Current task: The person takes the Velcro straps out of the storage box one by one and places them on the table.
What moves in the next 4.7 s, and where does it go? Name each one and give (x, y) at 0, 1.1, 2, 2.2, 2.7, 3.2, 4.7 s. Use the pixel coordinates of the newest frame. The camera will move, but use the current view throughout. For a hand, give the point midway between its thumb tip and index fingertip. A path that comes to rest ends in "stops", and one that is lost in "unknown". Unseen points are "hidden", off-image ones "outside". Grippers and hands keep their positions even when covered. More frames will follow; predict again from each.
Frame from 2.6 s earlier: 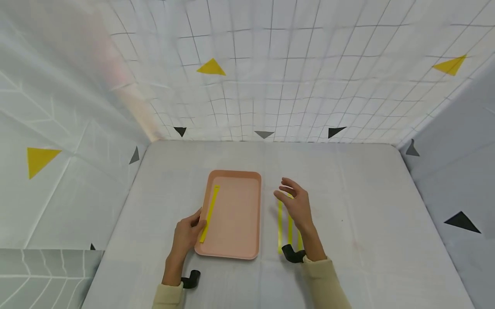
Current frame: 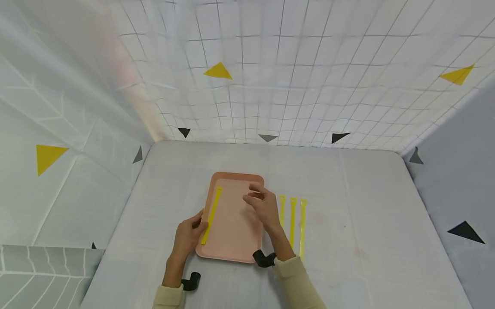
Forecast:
right hand: (252, 191) (247, 191) (236, 195) (236, 195) (231, 193) (228, 192) (223, 194)

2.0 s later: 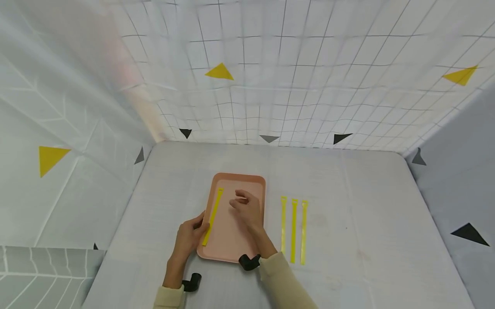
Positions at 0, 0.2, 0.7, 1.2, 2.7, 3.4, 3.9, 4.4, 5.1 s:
right hand: (238, 196) (237, 196) (232, 194) (230, 193) (224, 195) (222, 197) (226, 193) (225, 195) (226, 197)

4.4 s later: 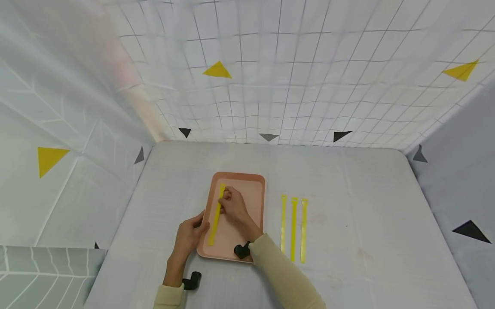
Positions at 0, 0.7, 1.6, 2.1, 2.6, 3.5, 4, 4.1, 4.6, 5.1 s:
yellow Velcro strap: (217, 215) (219, 213) (229, 211) (233, 211) (241, 207) (254, 209) (261, 214) (263, 215) (272, 215) (283, 218)
right hand: (225, 194) (226, 196) (235, 193) (240, 193) (249, 189) (262, 192) (269, 194) (270, 196) (280, 196) (291, 199)

